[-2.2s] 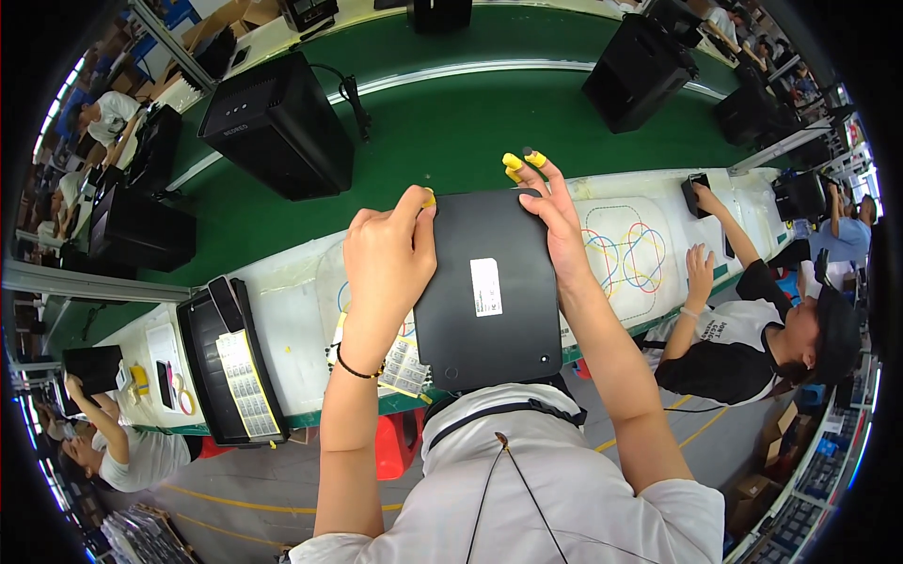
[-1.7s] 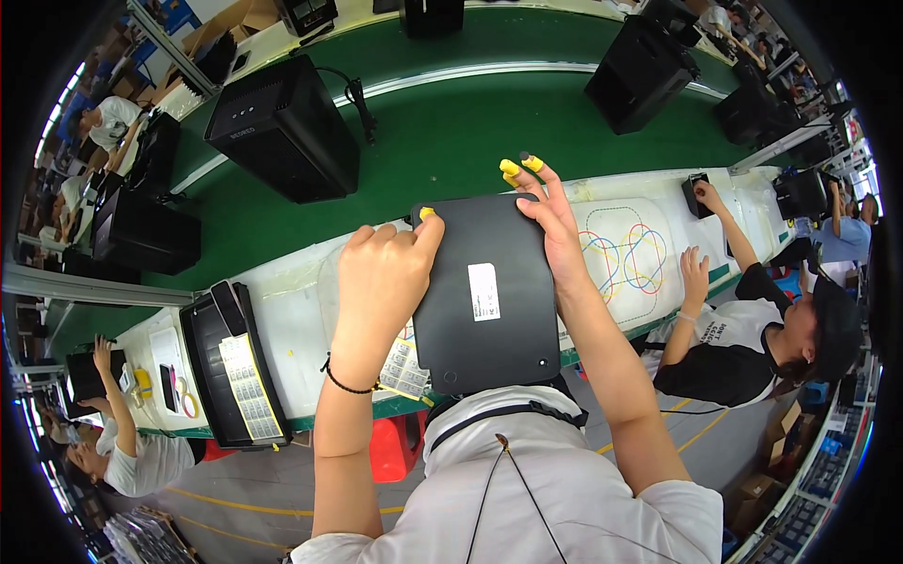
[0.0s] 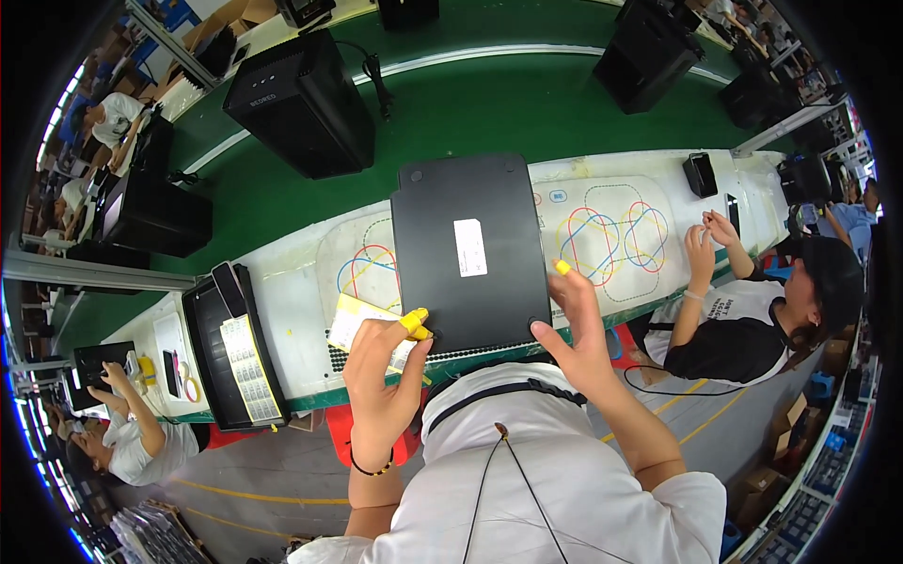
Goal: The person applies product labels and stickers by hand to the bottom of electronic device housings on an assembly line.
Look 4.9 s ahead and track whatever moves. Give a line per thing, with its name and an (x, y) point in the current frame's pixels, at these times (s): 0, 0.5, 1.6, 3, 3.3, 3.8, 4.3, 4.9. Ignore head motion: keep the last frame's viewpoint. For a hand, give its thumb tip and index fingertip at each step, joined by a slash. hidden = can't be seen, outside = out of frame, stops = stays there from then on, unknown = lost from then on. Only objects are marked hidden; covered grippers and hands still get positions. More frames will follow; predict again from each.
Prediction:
black device housing: (470, 254) (469, 255) (533, 221) (664, 217) stops
black device housing: (302, 106) (302, 106) (302, 106) (395, 198) (430, 205) (497, 257) (498, 245) (457, 258)
yellow-backed label sheet: (360, 324) (360, 324) (360, 324) (360, 324) (360, 324) (360, 324) (382, 337) (378, 403)
left hand: (421, 345)/(416, 319) (423, 345)/(428, 333) (372, 283)/(342, 250) (345, 219)/(348, 209) (410, 265)/(364, 209) (468, 343)/(419, 286) (343, 331)/(327, 316) (385, 385)/(383, 382)
right hand: (539, 328)/(565, 273) (529, 329)/(550, 278) (603, 201)/(588, 202) (469, 186)/(455, 208) (484, 204)/(472, 213) (523, 226)/(520, 207) (558, 228)/(561, 215) (408, 371)/(399, 362)

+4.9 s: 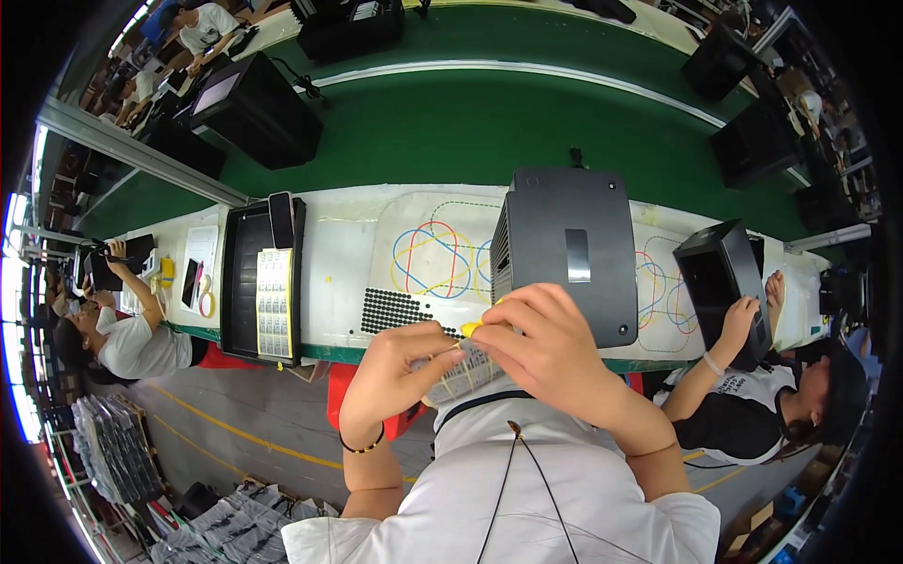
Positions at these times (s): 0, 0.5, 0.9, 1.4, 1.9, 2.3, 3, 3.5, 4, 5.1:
yellow-backed label sheet: (463, 372) (470, 378) (474, 369) (476, 374) (473, 375) (472, 374) (422, 293) (439, 292) stops
small silver product label: hidden hidden hidden hidden hidden hidden (597, 273) (578, 260) (577, 258) (571, 254)
left hand: (454, 358)/(451, 355) (467, 359)/(453, 364) (464, 357)/(459, 358) (467, 363)/(461, 362) (470, 359)/(464, 359) (468, 359)/(458, 358) (371, 278)/(356, 261) (426, 304)/(422, 289) (427, 301)/(424, 288) (460, 324)/(466, 316)
right hand: (490, 349)/(489, 338) (496, 357)/(493, 349) (495, 353)/(492, 342) (497, 355)/(496, 347) (495, 355)/(498, 347) (493, 356)/(493, 349) (612, 253)/(615, 243) (579, 242)/(574, 217) (576, 240)/(575, 215) (630, 260)/(635, 253)

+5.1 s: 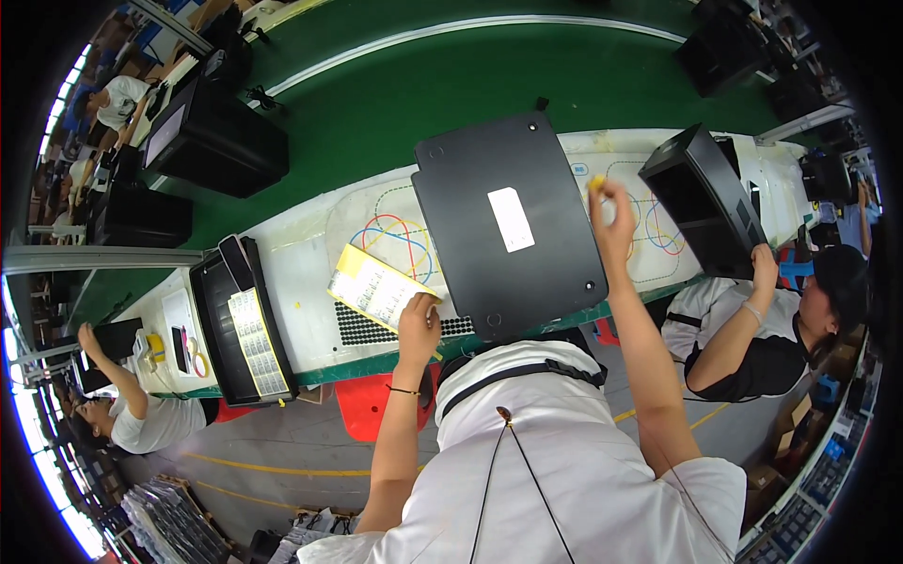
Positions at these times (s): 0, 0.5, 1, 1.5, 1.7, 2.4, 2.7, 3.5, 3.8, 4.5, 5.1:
left hand: (433, 312)/(436, 302) (521, 321)/(529, 301) (527, 309)/(531, 289) (539, 331)/(539, 316) (511, 347)/(505, 325) (391, 213)/(358, 184) (421, 160)/(392, 121) (396, 238)/(366, 198) (419, 312)/(398, 272) (465, 370)/(449, 340) (466, 347)/(465, 324)
right hand: (590, 198)/(594, 190) (559, 313)/(554, 304) (563, 299)/(559, 293) (560, 128)/(569, 118) (538, 116)/(545, 104) (544, 128)/(545, 119) (524, 125)/(531, 108) (585, 216)/(594, 199) (592, 304)/(601, 293) (588, 320)/(598, 302) (580, 319)/(586, 304)

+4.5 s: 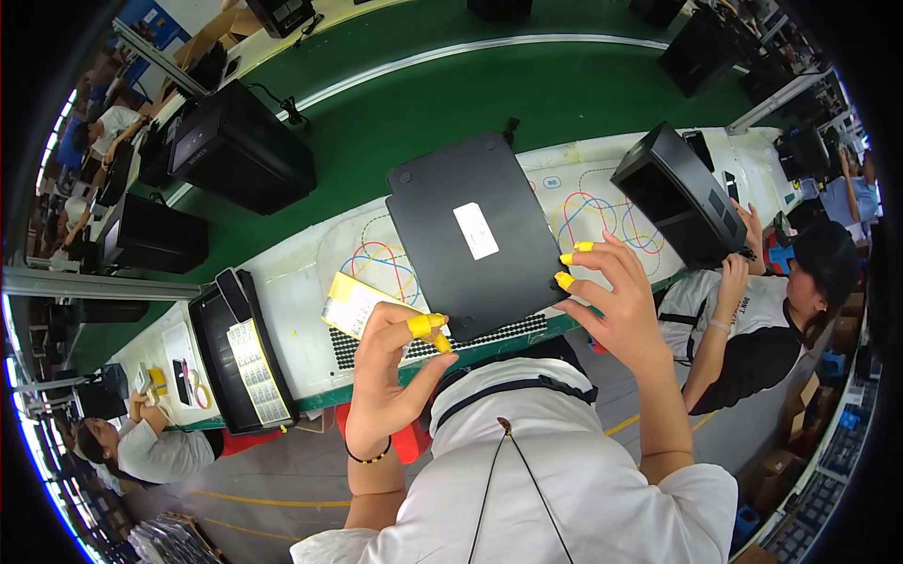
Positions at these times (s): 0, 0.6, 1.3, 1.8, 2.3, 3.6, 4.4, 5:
black device housing: (477, 235) (471, 236) (468, 239) (485, 239) (610, 250) (606, 228) stops
black device housing: (244, 148) (244, 148) (244, 148) (244, 148) (244, 148) (367, 209) (467, 237) (422, 242)
small silver product label: (476, 230) (476, 230) (476, 230) (484, 236) (658, 252) (646, 215) stops
left hand: (452, 359)/(432, 324) (452, 340)/(447, 313) (446, 345)/(450, 328) (426, 309)/(371, 266) (251, 216)/(242, 217) (355, 273)/(332, 240) (447, 328)/(393, 272) outside/(411, 524)
right hand: (565, 308)/(571, 288) (559, 310)/(561, 293) (549, 317)/(551, 282) (523, 204)/(506, 200) (664, 201)/(662, 197) (440, 207)/(439, 216) (511, 188)/(505, 177) (302, 447)/(343, 457)

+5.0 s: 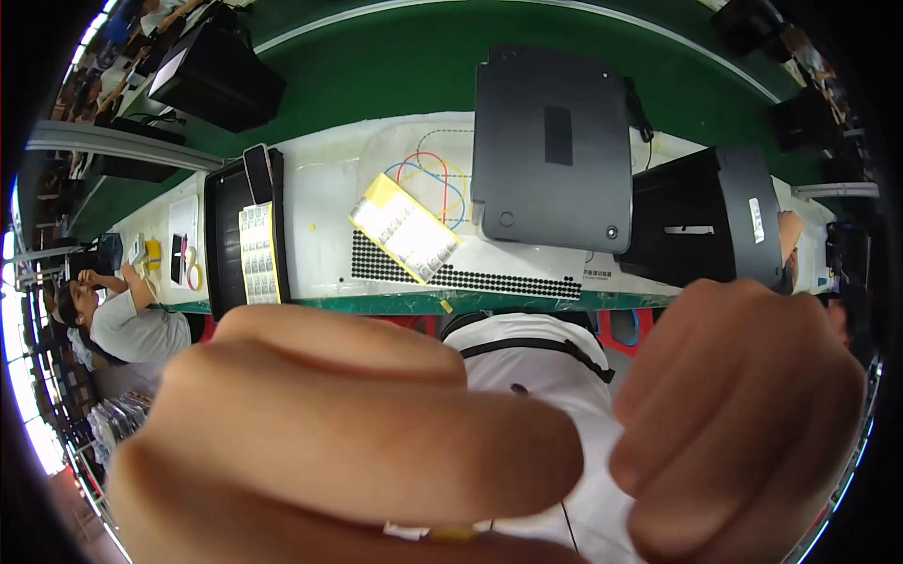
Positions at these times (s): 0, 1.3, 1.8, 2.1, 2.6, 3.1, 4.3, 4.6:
yellow-backed label sheet: (405, 228) (418, 218) (444, 295) (446, 272) (416, 193) (406, 197) stops
left hand: (721, 527)/(670, 457) (380, 207)/(376, 203) (431, 252)/(425, 253) (429, 227)/(419, 250) (350, 191)/(357, 199) (402, 243)/(388, 235) (410, 244)/(405, 231) (431, 249)/(429, 238)
right hand: (591, 283)/(584, 337) (531, 254)/(528, 241) (466, 247)/(456, 235) (504, 263)/(497, 252) (590, 137)/(585, 117) (579, 136)/(572, 101) (579, 144)/(575, 120) (639, 100)/(639, 82)

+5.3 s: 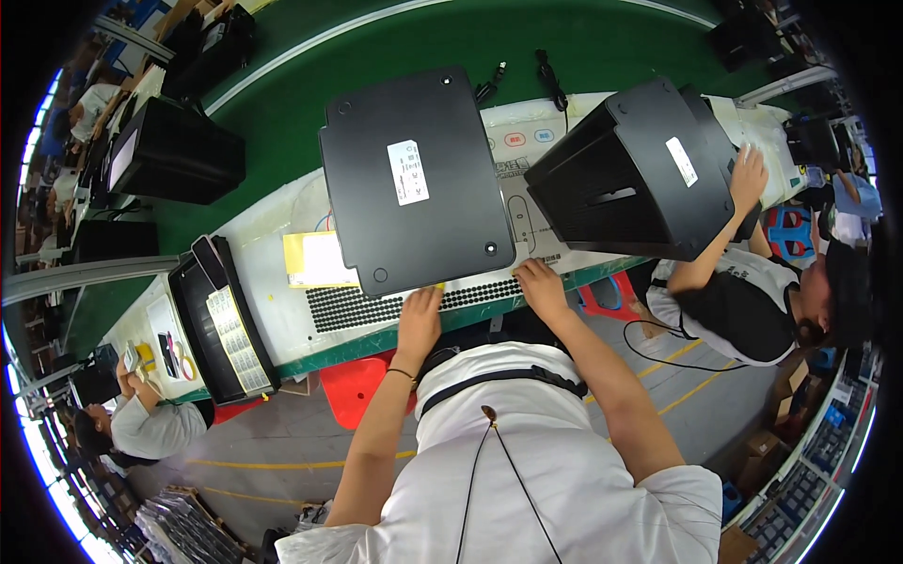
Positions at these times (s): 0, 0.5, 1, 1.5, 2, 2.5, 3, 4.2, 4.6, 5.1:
black device housing: (416, 180) (416, 180) (416, 180) (416, 180) (416, 180) (416, 179) (425, 177) (439, 183) (432, 184) (431, 184)
left hand: (431, 312)/(436, 287) (404, 319)/(405, 297) (398, 312)/(403, 287) (359, 296)/(331, 279) (368, 282)/(322, 252) (378, 280)/(368, 270) (397, 259)/(325, 216) (323, 180)/(274, 144) (339, 113)/(321, 78) (337, 122)/(345, 95)
right hand: (520, 281)/(517, 276) (519, 271)/(520, 264) (521, 232)/(533, 220) (512, 253)/(513, 255) (523, 257)/(526, 260) (518, 240)/(525, 241) (483, 106)/(493, 92) (450, 74)/(456, 37) stops

